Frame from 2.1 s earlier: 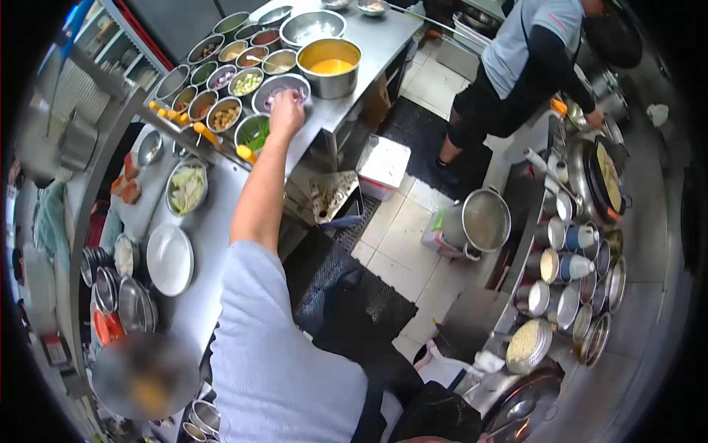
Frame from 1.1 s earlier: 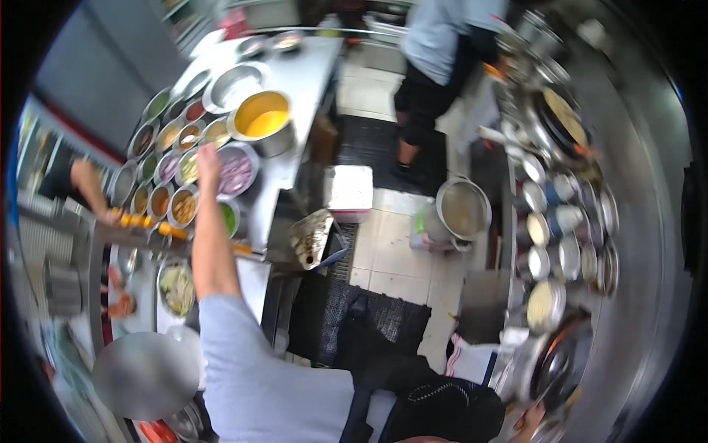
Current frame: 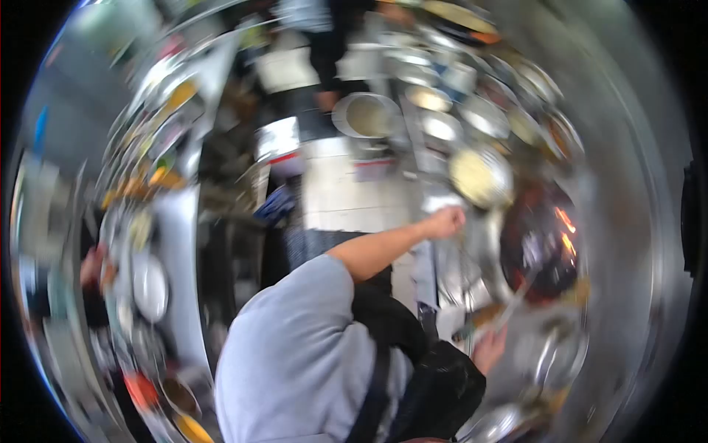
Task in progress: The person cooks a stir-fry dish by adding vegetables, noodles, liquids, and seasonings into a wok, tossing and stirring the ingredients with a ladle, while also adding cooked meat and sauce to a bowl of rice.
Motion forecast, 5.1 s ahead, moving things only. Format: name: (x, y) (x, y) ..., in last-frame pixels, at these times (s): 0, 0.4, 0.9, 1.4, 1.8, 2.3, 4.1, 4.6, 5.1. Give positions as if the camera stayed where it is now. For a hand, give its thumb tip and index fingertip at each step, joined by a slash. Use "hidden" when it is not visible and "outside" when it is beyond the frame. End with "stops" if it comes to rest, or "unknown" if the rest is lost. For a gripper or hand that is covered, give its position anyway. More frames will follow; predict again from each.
long steel ladle with wooden handle: (512, 303) (507, 269) (517, 271) (509, 305) (531, 304) (532, 337) (521, 104) stops
small steel vegetable bowl: (140, 229) (140, 229) (140, 227) (194, 211) (420, 212) (572, 230) (162, 210) (165, 202) (157, 267)
left hand: (459, 223)/(459, 220) (220, 217)/(219, 217) (144, 236)/(145, 241) (193, 233)/(187, 224) (390, 225)/(394, 209) (551, 228)/(557, 226) (181, 211)/(179, 221) (176, 209)/(172, 216) (188, 258)/(175, 259)
right hand: (493, 329)/(505, 322) (500, 313)/(515, 302) (510, 297)/(518, 299) (499, 351)/(511, 336) (511, 314)/(522, 314) (501, 375)/(519, 364) (513, 119)/(527, 117) (515, 114)/(522, 113) (519, 121)/(519, 121)

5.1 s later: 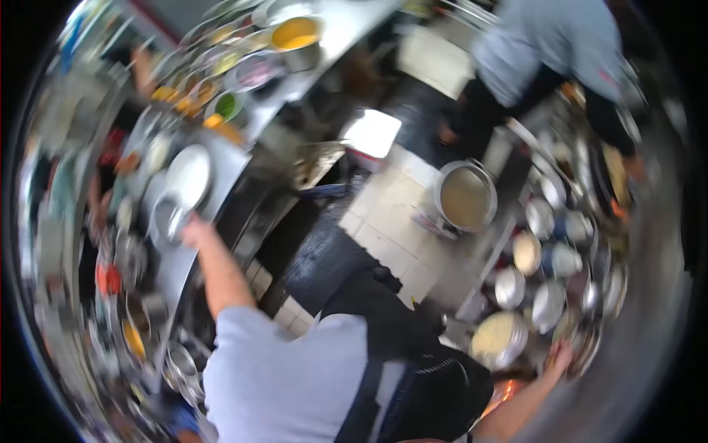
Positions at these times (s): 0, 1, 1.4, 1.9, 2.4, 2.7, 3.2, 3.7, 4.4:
long steel ladle with wooden handle: (577, 327) (578, 336) (555, 398) outside outside outside outside outside outside
left hand: (204, 225)/(192, 216) (311, 191)/(306, 191) (422, 249)/(420, 245) (448, 379)/(455, 378) (429, 410)/(444, 416) (417, 430)/(437, 439) (416, 423)/(436, 436) (416, 423)/(437, 435) (399, 421)/(415, 427)
right hand: (563, 339)/(564, 338) (568, 343)/(573, 341) (537, 406)/(545, 401) outside outside outside outside outside outside

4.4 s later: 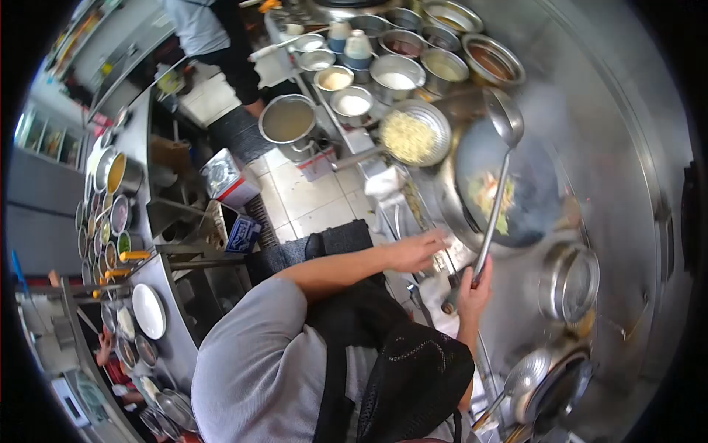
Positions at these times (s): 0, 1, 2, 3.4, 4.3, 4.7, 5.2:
long steel ladle with wooden handle: (497, 199) (283, 143) (273, 140) (289, 142) (523, 280) (513, 186) (394, 28)
left hand: (431, 261)/(448, 246) (216, 249)/(218, 242) (220, 241)/(222, 234) (237, 238)/(239, 232) (459, 247)/(480, 227) (390, 120)/(382, 94) (364, 59)/(341, 36)
right hand: (470, 271)/(489, 254) (283, 163)/(292, 152) (280, 154)/(282, 154) (298, 167)/(301, 162) (501, 332)/(521, 314) (489, 254)/(508, 237) (401, 49)/(410, 42)

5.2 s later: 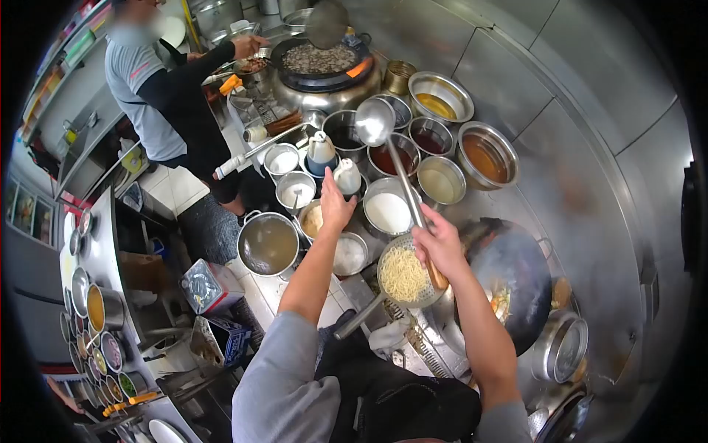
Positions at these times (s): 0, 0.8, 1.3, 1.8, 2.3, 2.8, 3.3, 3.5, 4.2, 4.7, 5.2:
long steel ladle with wooden handle: (404, 186) (371, 163) (386, 158) (391, 166) (451, 228) (521, 395) (518, 402) (517, 397) (460, 201) (409, 144) (412, 141)
blue-banded squeeze bottle of pale liquid: (347, 177) (344, 177) (306, 236) (301, 264) (331, 290) (437, 321) (478, 340) (468, 324) (346, 174) (346, 184) (346, 184)
left hand: (356, 198)/(326, 168) (358, 184)/(324, 162) (330, 253)/(290, 219) (323, 283)/(287, 247) (350, 316)/(326, 269) (459, 349)/(457, 311) (495, 368)/(495, 337) (487, 354)/(487, 309) (360, 182)/(332, 158) (326, 171)/(296, 150) (336, 169)/(300, 144)
right hand: (417, 229)/(423, 205) (375, 185)/(384, 170) (392, 188)/(401, 170) (393, 197)/(404, 178) (459, 280)/(462, 251) (493, 437)/(509, 423) outside/(502, 430) (496, 435)/(511, 422) (465, 246)/(473, 223) (406, 165)/(417, 151) (410, 162)/(420, 152)

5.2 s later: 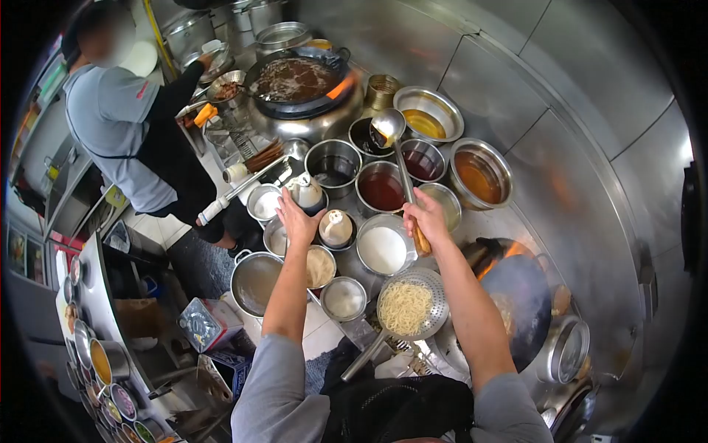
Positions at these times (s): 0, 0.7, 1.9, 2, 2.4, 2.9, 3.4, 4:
long steel ladle with wooden handle: (405, 181) (519, 355) (515, 393) (509, 390) (514, 359) (525, 395) (519, 390) (529, 379)
blue squeeze bottle of dark sauce: (308, 195) (298, 185) (442, 358) (412, 354) (303, 240) (311, 188) (306, 199) (306, 199)
left hand: (325, 211)/(283, 188) (326, 186)/(277, 176) (453, 378)/(447, 326) (428, 371)/(414, 323) (329, 244)/(272, 218) (332, 192)/(291, 176) (351, 259)/(334, 240) (471, 408)/(493, 394)
right hand: (405, 206)/(414, 189) (505, 393)/(520, 375) (498, 421)/(509, 407) (508, 420)/(505, 404) (501, 394)/(511, 380) (532, 441)/(536, 425) (502, 431)/(514, 419) (510, 408)/(522, 396)

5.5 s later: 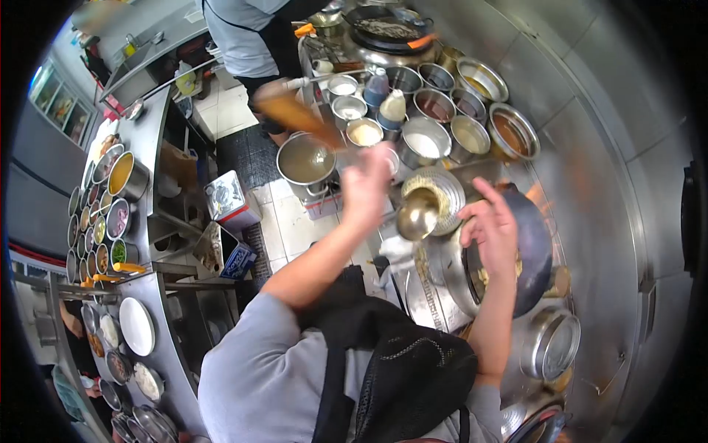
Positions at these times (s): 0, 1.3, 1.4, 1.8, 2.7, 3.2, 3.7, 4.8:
long steel ladle with wooden handle: (352, 158) (228, 100) (231, 95) (256, 84) (266, 98) (264, 105) (275, 107) (272, 114)
small metal seasoning spoon: hidden (351, 114) (351, 113) (375, 121) (389, 136) (388, 162) (407, 172) (401, 161)
left hand: (380, 151)/(389, 161) (217, 88)/(222, 101) (226, 82)/(230, 95) (244, 70)/(250, 84) (259, 82)/(261, 98) (251, 88)/(254, 102) (261, 89)/(265, 104) (261, 95)/(265, 110)
right hand: (482, 204)/(476, 181) (354, 111)/(352, 114) (358, 110)/(356, 112) (384, 119)/(381, 122) (407, 136)/(403, 137) (394, 159)/(390, 163) (426, 180)/(420, 177) (419, 167)/(414, 166)

